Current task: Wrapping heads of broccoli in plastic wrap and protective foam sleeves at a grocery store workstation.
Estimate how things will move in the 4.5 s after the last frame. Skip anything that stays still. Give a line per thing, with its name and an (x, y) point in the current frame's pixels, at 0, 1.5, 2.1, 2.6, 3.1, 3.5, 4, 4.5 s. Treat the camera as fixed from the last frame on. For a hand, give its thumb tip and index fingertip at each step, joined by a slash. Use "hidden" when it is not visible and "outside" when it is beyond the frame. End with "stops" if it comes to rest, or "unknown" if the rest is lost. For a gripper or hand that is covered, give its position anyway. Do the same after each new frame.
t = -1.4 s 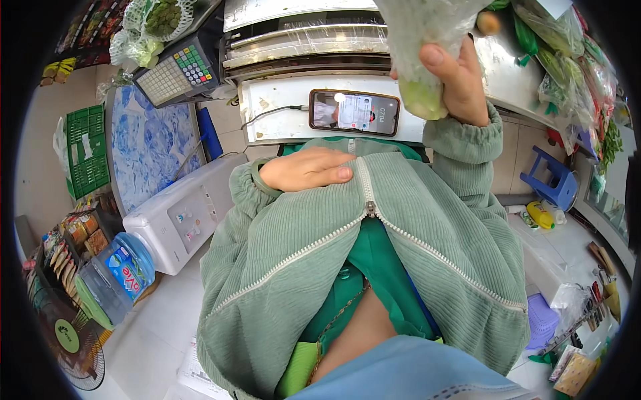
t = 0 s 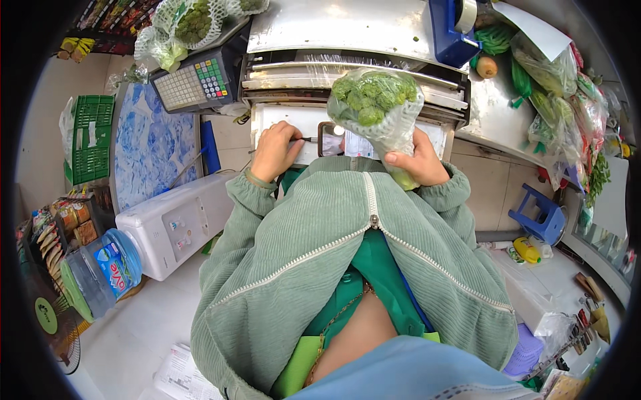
large plastic-wrapped broccoli: (379, 112) (476, 107) (214, 177) (124, 227) (112, 221) (85, 187) (44, 196) (74, 137)
smartphone: (346, 141) (370, 144) (310, 156) (245, 171) hidden hidden hidden hidden
plastic-wrapped broccoli in foam net: (188, 25) (188, 25) (188, 25) (160, 29) (192, 5) (195, 10) (134, 45) (122, 57)
plastic-wrapped broccoli in foam net: (155, 45) (155, 45) (155, 45) (155, 45) (166, 34) (166, 26) (108, 47) (96, 61)
left hand: (301, 143)/(298, 139) (353, 154)/(356, 129) (252, 159)/(274, 124) (172, 216)/(165, 197) (148, 212)/(142, 200) (113, 169)/(108, 163) (49, 172)/(46, 174) (86, 142)/(86, 136)
right hand: (388, 159)/(382, 124) (417, 148)/(427, 109) (318, 173)/(290, 143) (169, 51)/(174, 33) (182, 50)/(201, 23) (189, 48)/(203, 24) (134, 76)/(137, 55) (121, 72)/(125, 73)

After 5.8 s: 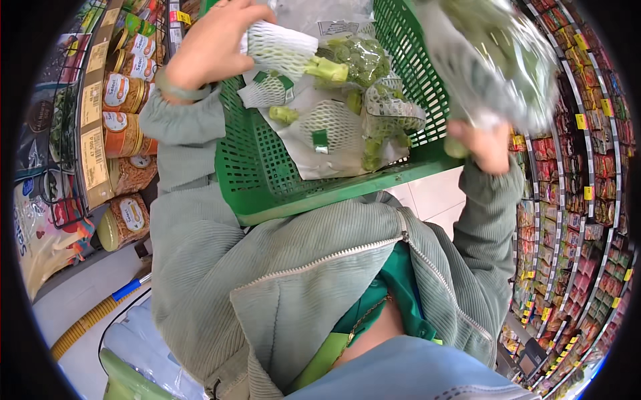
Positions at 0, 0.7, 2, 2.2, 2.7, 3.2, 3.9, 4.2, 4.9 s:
plastic-wrapped broccoli in foam net: (496, 70) (406, 92) (310, 163) stops
plastic-wrapped broccoli in foam net: (466, 25) hidden (391, 40) stops
foam-sleeved broccoli with green label: (285, 50) (244, 136) (535, 97) (523, 102) (528, 101) (530, 105) (547, 154) (565, 148) (529, 167)
foam-sleeved broccoli with green label: (322, 127) (322, 127) (351, 54) (356, 25) (418, 31) (442, 25) (491, 47) (481, 44) (456, 16)
foam-sleeved broccoli with green band: (266, 91) (266, 91) (266, 91) (266, 91) (266, 91) (266, 91) (287, 80) (294, 92) (514, 63)
left hand: (243, 49)/(274, 20) (373, 62)/(389, 21) (306, 93)/(318, 67) (370, 67)/(370, 59) (416, 99)/(392, 78) (426, 145)/(411, 125) (258, 90)/(273, 86) (288, 93)/(284, 71) (452, 58)/(455, 65)
right hand: (450, 125)/(448, 100) (375, 119)/(381, 83) (457, 101)/(439, 69) (454, 110)/(429, 64) (447, 122)/(419, 80) (443, 110)/(430, 78) (468, 111)/(464, 77) (458, 116)/(456, 84) (470, 108)/(448, 79)

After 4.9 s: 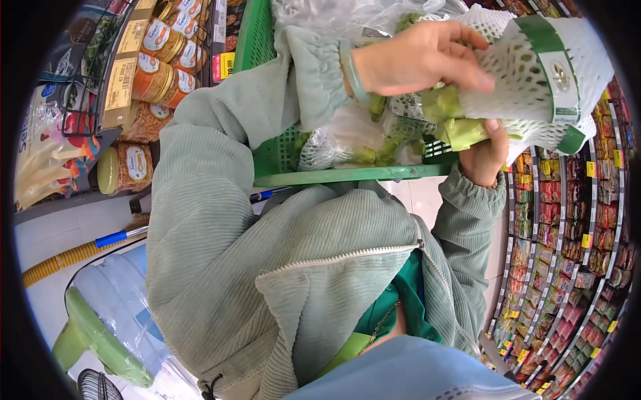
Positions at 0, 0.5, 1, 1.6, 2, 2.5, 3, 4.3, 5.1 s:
plastic-wrapped broccoli in foam net: (424, 46) (424, 46) (424, 46) (424, 46) (424, 46) (400, 24) hidden (298, 77) (298, 77)
foam-sleeved broccoli with green label: (541, 132) (473, 33) outside outside (303, 0) outside hidden (311, 3) outside
foam-sleeved broccoli with green label: (486, 30) hidden hidden hidden outside outside hidden outside outside
foam-sleeved broccoli with green band: (531, 72) (404, 2) hidden hidden hidden hidden hidden hidden hidden
left hand: (478, 61)/(480, 72) (433, 18)/(437, 6) outside outside outside unknown
right hand: (488, 115)/(471, 88) (422, 46)/(418, 30) outside unknown

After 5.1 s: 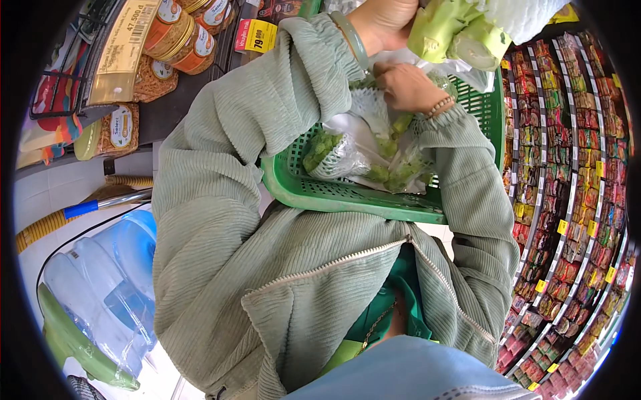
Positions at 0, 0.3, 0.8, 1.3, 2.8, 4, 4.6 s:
foam-sleeved broccoli with green label: (439, 28) (430, 27) (432, 27) (429, 26) (436, 26) outside outside
foam-sleeved broccoli with green label: (496, 28) (488, 25) (490, 21) (487, 20) (494, 24) outside (448, 1)
right hand: (388, 92)/(387, 89) (379, 99)/(374, 94) (391, 100)/(394, 95) (377, 103)/(379, 99) (386, 92)/(388, 82) outside (459, 14)/(470, 1)

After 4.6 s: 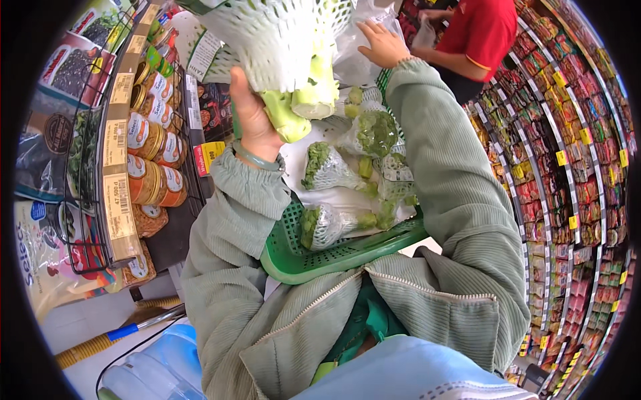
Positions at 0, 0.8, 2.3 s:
large plastic-wrapped broccoli: (371, 134) (364, 127) (298, 181)
plastic-wrapped broccoli in foam net: (329, 226) (329, 226) (329, 176)
foam-sleeved broccoli with green label: (268, 55) (274, 91) (257, 71)
foam-sleeved broccoli with green label: (319, 65) (311, 79) (297, 77)
right hand: (358, 47)/(360, 27) (385, 139)/(361, 94) (326, 244)/(321, 237)

